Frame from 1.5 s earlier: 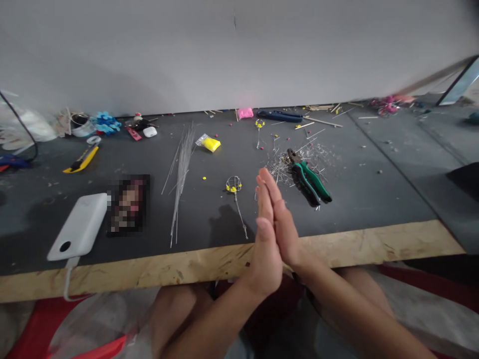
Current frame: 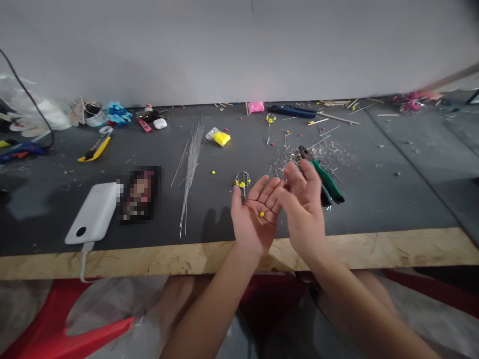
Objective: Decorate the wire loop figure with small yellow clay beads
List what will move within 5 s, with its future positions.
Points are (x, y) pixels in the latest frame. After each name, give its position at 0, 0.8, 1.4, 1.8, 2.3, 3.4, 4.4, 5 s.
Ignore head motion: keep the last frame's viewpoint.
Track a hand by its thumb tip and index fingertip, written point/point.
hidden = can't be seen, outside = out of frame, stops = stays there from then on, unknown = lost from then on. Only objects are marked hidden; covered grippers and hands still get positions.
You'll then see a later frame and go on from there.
small yellow clay piece: (262, 214) hidden hidden hidden hidden (245, 215) hidden hidden
left hand: (239, 185)/(268, 178) (229, 183)/(263, 174) (233, 183)/(255, 189) (238, 183)/(268, 183) (235, 185)/(261, 193) (214, 183)/(252, 168) (219, 181)/(251, 170) (236, 180)/(251, 178)
right hand: (280, 191)/(296, 164) (251, 212)/(250, 195) (246, 212)/(245, 203) (249, 208)/(245, 205) (244, 212)/(244, 206) (247, 211)/(246, 195) (247, 209)/(245, 194) (244, 210)/(244, 200)

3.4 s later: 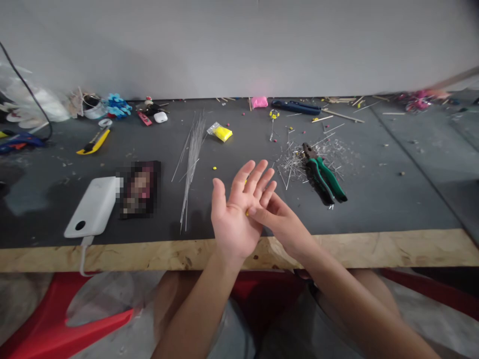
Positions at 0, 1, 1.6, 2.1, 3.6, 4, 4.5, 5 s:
small yellow clay piece: (248, 212) hidden hidden hidden (250, 204) (252, 204) (250, 204) (255, 209)
left hand: (217, 179)/(257, 163) (222, 177)/(255, 166) (239, 176)/(254, 175) (237, 176)/(261, 171) (238, 177)/(258, 170) (238, 177)/(261, 169) (237, 176)/(258, 168) (244, 178)/(268, 172)
right hand: (250, 208)/(248, 192) (249, 206)/(248, 191) (247, 206)/(246, 197) (250, 205)/(248, 196) (251, 204)/(248, 193) (251, 205)/(250, 196) (252, 204)/(251, 194) (256, 205)/(257, 210)

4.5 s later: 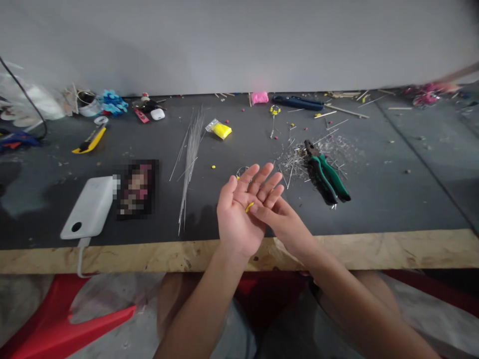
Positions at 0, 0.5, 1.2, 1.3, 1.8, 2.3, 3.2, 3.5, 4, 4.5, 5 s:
left hand: (235, 177)/(257, 169) (242, 179)/(268, 172) (236, 177)/(266, 170) (238, 177)/(269, 171) (236, 174)/(266, 167) (236, 174)/(265, 168) (231, 180)/(260, 169) (229, 175)/(255, 167) (229, 175)/(261, 167) (233, 176)/(265, 170) (229, 174)/(258, 168)
right hand: (252, 205)/(251, 195) (255, 206)/(257, 212) (253, 207)/(251, 205) (254, 209)/(252, 205) (257, 207)/(264, 213) (254, 208)/(257, 208) (257, 209)/(251, 207) (260, 207)/(252, 207) (257, 205)/(273, 178) (251, 205)/(252, 191) (252, 205)/(249, 193)

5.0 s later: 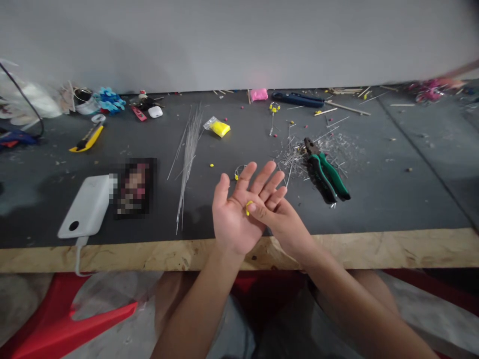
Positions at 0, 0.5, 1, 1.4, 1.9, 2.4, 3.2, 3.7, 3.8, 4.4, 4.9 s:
left hand: (226, 173)/(254, 167) (227, 173)/(257, 167) (227, 177)/(256, 170) (222, 175)/(252, 168) (223, 174)/(254, 169) (225, 177)/(256, 173) (227, 179)/(247, 173) (231, 178)/(251, 175) (232, 178)/(252, 175) (240, 180)/(260, 180) (240, 179)/(260, 177)
right hand: (249, 204)/(247, 193) (247, 206)/(254, 192) (248, 210)/(248, 209) (249, 211)/(244, 210) (246, 215)/(274, 179) (243, 213)/(259, 183) (248, 215)/(244, 214) (245, 214)/(253, 199) (246, 212)/(262, 186) (251, 206)/(253, 197) (248, 203)/(244, 197)

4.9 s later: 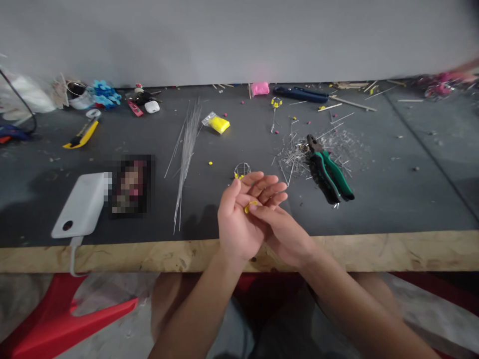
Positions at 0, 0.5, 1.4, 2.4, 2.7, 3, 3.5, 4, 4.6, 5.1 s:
small yellow clay piece: (249, 206) (267, 192) (278, 187) (276, 187) (273, 187) (261, 201) (250, 209) stops
left hand: (239, 179)/(261, 177) (252, 181)/(267, 173) (270, 189)/(279, 181) (268, 188)/(276, 182) (267, 188)/(275, 181) (221, 174)/(254, 168) (214, 178)/(256, 169) (217, 176)/(251, 169) (225, 178)/(261, 171) (219, 177)/(245, 165)
right hand: (248, 204)/(244, 197) (265, 193)/(261, 183) (273, 189)/(271, 175) (275, 192)/(277, 185) (278, 189)/(280, 189) (266, 199)/(268, 201) (256, 208)/(258, 216) (252, 211)/(251, 210) (251, 211)/(267, 197) (259, 207)/(267, 198)

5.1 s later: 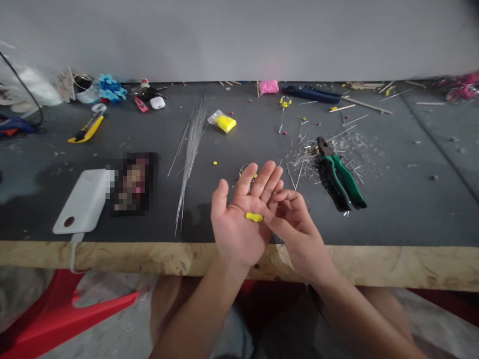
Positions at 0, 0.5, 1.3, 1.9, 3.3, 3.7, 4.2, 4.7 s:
small yellow clay piece: (254, 217) (259, 223) (263, 225) (263, 225) (262, 226) stops
left hand: (225, 179)/(255, 168) (228, 182)/(267, 171) (238, 187)/(280, 177) (234, 180)/(267, 170) (238, 183)/(274, 173) (239, 183)/(276, 175) (236, 183)/(277, 176) (239, 187)/(285, 180)
right hand: (266, 213)/(276, 204) (270, 225)/(282, 208) (271, 219)/(278, 210) (275, 216)/(281, 210) (271, 222)/(277, 208) (270, 223)/(277, 209) (273, 221)/(278, 207) (266, 230)/(277, 209)

